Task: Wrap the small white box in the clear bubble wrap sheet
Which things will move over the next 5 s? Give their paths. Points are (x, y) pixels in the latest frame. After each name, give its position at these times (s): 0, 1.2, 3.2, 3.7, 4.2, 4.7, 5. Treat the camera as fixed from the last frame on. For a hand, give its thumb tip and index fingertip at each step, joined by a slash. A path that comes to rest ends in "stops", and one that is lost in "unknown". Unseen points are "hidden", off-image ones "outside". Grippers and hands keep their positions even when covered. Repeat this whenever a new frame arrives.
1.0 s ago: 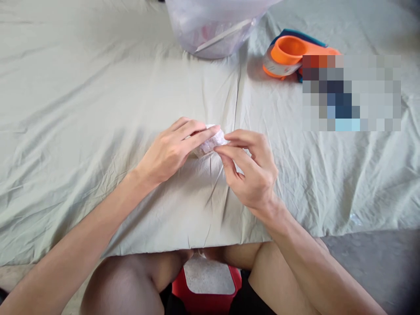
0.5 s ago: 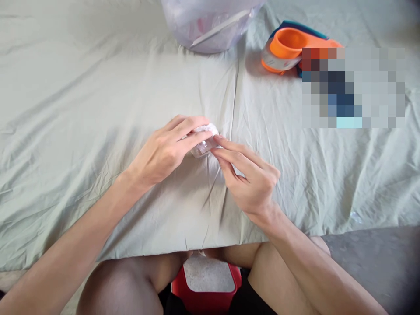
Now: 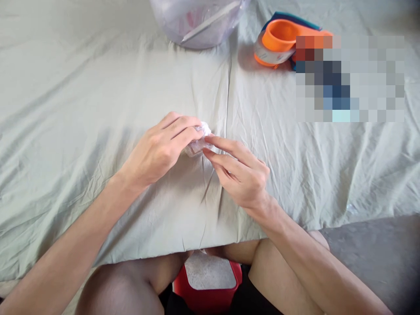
left hand: (193, 138)/(207, 138) (198, 150)/(200, 119) unknown
right hand: (213, 151)/(199, 156) (205, 154)/(207, 111) (286, 126)/(251, 120) (258, 125)/(243, 121) (221, 148)/(215, 128) (210, 151)/(201, 117) (205, 147)/(194, 138)

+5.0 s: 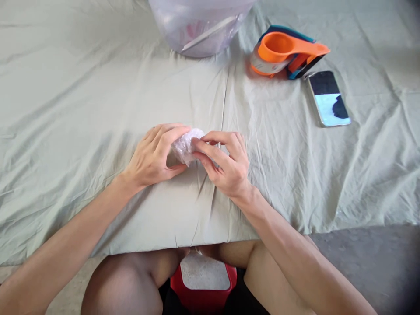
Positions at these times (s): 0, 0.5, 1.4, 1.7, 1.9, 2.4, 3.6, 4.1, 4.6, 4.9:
small white box in bubble wrap: (187, 145) (189, 148) (182, 138) (182, 132) stops
strip of clear tape: hidden hidden hidden hidden hidden hidden (327, 227) (317, 215) (316, 208) (328, 213)
left hand: (185, 155)/(189, 129) (184, 155)/(194, 134) (185, 150)/(185, 124) (183, 146)/(186, 119) (184, 145)/(189, 120) (183, 146)/(185, 122) (184, 150)/(187, 119) (183, 150)/(187, 118) (184, 150)/(186, 120) (184, 152)/(183, 120)
right hand: (198, 151)/(187, 142) (200, 147)/(194, 153) (206, 155)/(193, 166) (213, 162)/(198, 171) (220, 156)/(220, 149) (299, 224)/(292, 229) (331, 237)/(319, 205) (322, 224)/(309, 192) (318, 218)/(309, 183) (331, 218)/(313, 193)

